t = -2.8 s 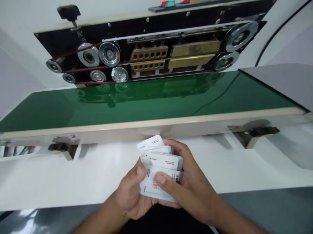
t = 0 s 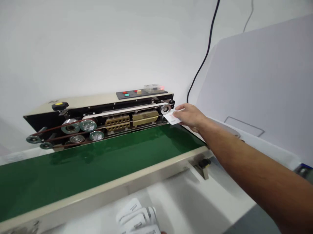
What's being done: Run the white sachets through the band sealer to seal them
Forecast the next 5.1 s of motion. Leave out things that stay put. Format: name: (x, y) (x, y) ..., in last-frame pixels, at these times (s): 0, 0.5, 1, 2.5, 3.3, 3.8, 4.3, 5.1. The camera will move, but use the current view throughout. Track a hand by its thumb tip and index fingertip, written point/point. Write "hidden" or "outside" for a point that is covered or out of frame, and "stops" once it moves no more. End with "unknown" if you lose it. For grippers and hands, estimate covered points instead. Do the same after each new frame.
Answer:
stack of white sachets: hidden (120, 228) (123, 223) outside hidden hidden (129, 233) (120, 228)
white sachet with red print: (172, 117) (64, 145) stops
white sachet with red print: hidden outside outside (158, 219) (166, 197) (185, 117) (167, 118) (146, 127)
white sachet with red print: hidden hidden hidden hidden hidden hidden outside (159, 205)
right hand: (171, 111)/(173, 110) outside/(143, 214) outside/(151, 213) (166, 213)/(159, 186) (168, 198)/(166, 184) (182, 114)/(186, 109) (168, 116)/(173, 110) (158, 209)/(157, 198)

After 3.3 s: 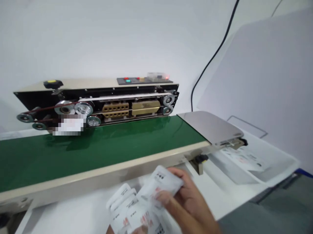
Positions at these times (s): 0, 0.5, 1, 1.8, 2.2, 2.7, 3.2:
stack of white sachets: hidden hidden (120, 216) (112, 210) (117, 210) stops
white sachet with red print: (160, 187) (189, 109) (168, 111) (4, 136) stops
white sachet with red print: hidden hidden (136, 229) (148, 194) (146, 191) (159, 185) (156, 188)
right hand: (163, 188)/(162, 174) (187, 106)/(192, 102) (172, 107)/(178, 101) (151, 197)/(152, 187) (147, 193)/(148, 183) (163, 178)/(161, 179) (159, 194)/(162, 175)

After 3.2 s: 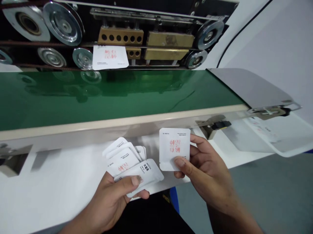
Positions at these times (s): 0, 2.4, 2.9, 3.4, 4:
stack of white sachets: (126, 162) hidden hidden (122, 156) (124, 157)
white sachet with red print: (175, 150) (215, 57) (232, 48) (195, 56) (195, 56)
white sachet with red print: (141, 177) hidden hidden (138, 171) (147, 168)
right hand: (174, 155)/(179, 137) (221, 60)/(225, 50) (232, 48)/(229, 50) (207, 118)/(224, 94) (159, 156)/(164, 162)

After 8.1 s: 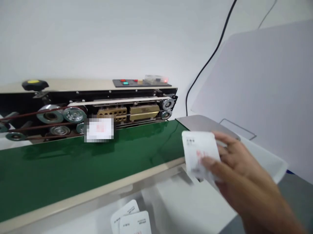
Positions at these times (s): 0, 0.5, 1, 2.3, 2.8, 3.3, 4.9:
white sachet with red print: (201, 155) (179, 114) outside stops
white sachet with red print: hidden hidden outside (169, 198) (187, 117) (171, 115) (125, 124)
white sachet with red print: hidden hidden hidden hidden hidden (133, 231) (194, 170)
right hand: (198, 154)/(203, 137) (180, 116)/(178, 113) unknown

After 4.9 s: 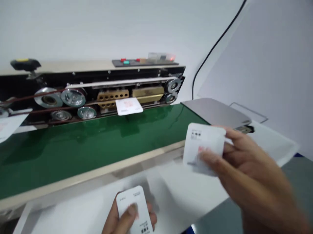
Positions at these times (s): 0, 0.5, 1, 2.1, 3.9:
stack of white sachets: hidden hidden (134, 206) (122, 204) hidden
white sachet with red print: (204, 150) (202, 95) (174, 96) (144, 104) (144, 104)
white sachet with red print: hidden hidden (137, 204) (147, 196) (177, 98)
right hand: (198, 145)/(204, 131) (202, 92)/(204, 88) (178, 97)/(186, 84) (153, 195)/(146, 179) (180, 95)/(183, 91)

